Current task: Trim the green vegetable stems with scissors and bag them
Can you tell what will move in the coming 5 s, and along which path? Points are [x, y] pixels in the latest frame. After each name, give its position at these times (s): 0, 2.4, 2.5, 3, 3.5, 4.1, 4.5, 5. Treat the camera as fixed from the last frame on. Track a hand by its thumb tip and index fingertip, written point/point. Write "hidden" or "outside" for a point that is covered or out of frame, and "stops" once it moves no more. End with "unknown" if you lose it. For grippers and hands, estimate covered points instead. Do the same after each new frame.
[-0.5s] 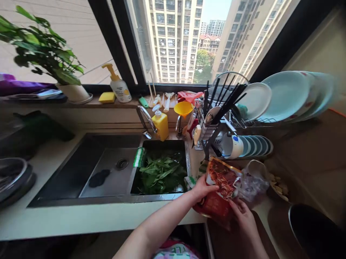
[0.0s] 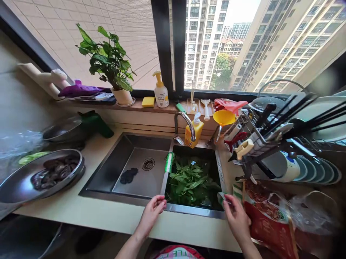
shallow steel colander: hidden hidden [137, 165] [148, 170] stops
right hand: [226, 203]/[225, 197] [191, 184]/[193, 173] unknown

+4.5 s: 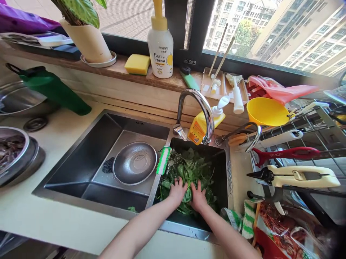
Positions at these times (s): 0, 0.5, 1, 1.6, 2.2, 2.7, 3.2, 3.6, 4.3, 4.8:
green and white striped cloth: [163, 160] [163, 160] [163, 160] [163, 160] [163, 160] [165, 154] [160, 153] [110, 145] [147, 120] [152, 122]
left hand: [182, 187]/[185, 180] [183, 195]/[188, 172] [179, 189]/[184, 184] [165, 205]/[168, 205] [166, 204]/[168, 204] [164, 170]/[165, 161] [147, 153]/[146, 154] [104, 141]/[99, 139] [160, 120]/[162, 117] [168, 200]/[172, 199]
right hand: [192, 197]/[193, 181] [191, 183]/[198, 165] [198, 185]/[196, 175] [188, 188]/[188, 177] [197, 187]/[194, 180] [191, 176]/[190, 169] [196, 173]/[195, 169] [187, 177]/[186, 173] [186, 168]/[194, 161] [183, 187]/[184, 174]

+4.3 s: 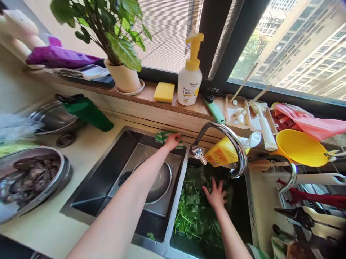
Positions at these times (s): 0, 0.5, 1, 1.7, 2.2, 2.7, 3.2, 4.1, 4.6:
loose leafy greens: [199, 205] [199, 205] [203, 198] [204, 205] [205, 200] [206, 202] [204, 205] [203, 193] [204, 200]
left hand: [178, 140]/[180, 137] [190, 233]/[195, 231] [198, 211]/[199, 205] [189, 201]/[192, 194] [193, 222]/[195, 215] [197, 217]/[196, 199] [203, 200]/[202, 190] [201, 222]/[196, 207] [195, 245]/[197, 233]
right hand: [203, 190]/[210, 181] [200, 211]/[200, 196] [210, 215]/[212, 204] [222, 201]/[220, 191] [220, 232]/[221, 228] [211, 206]/[210, 204] [219, 203]/[218, 198] [203, 223]/[203, 211] [211, 225]/[210, 218]

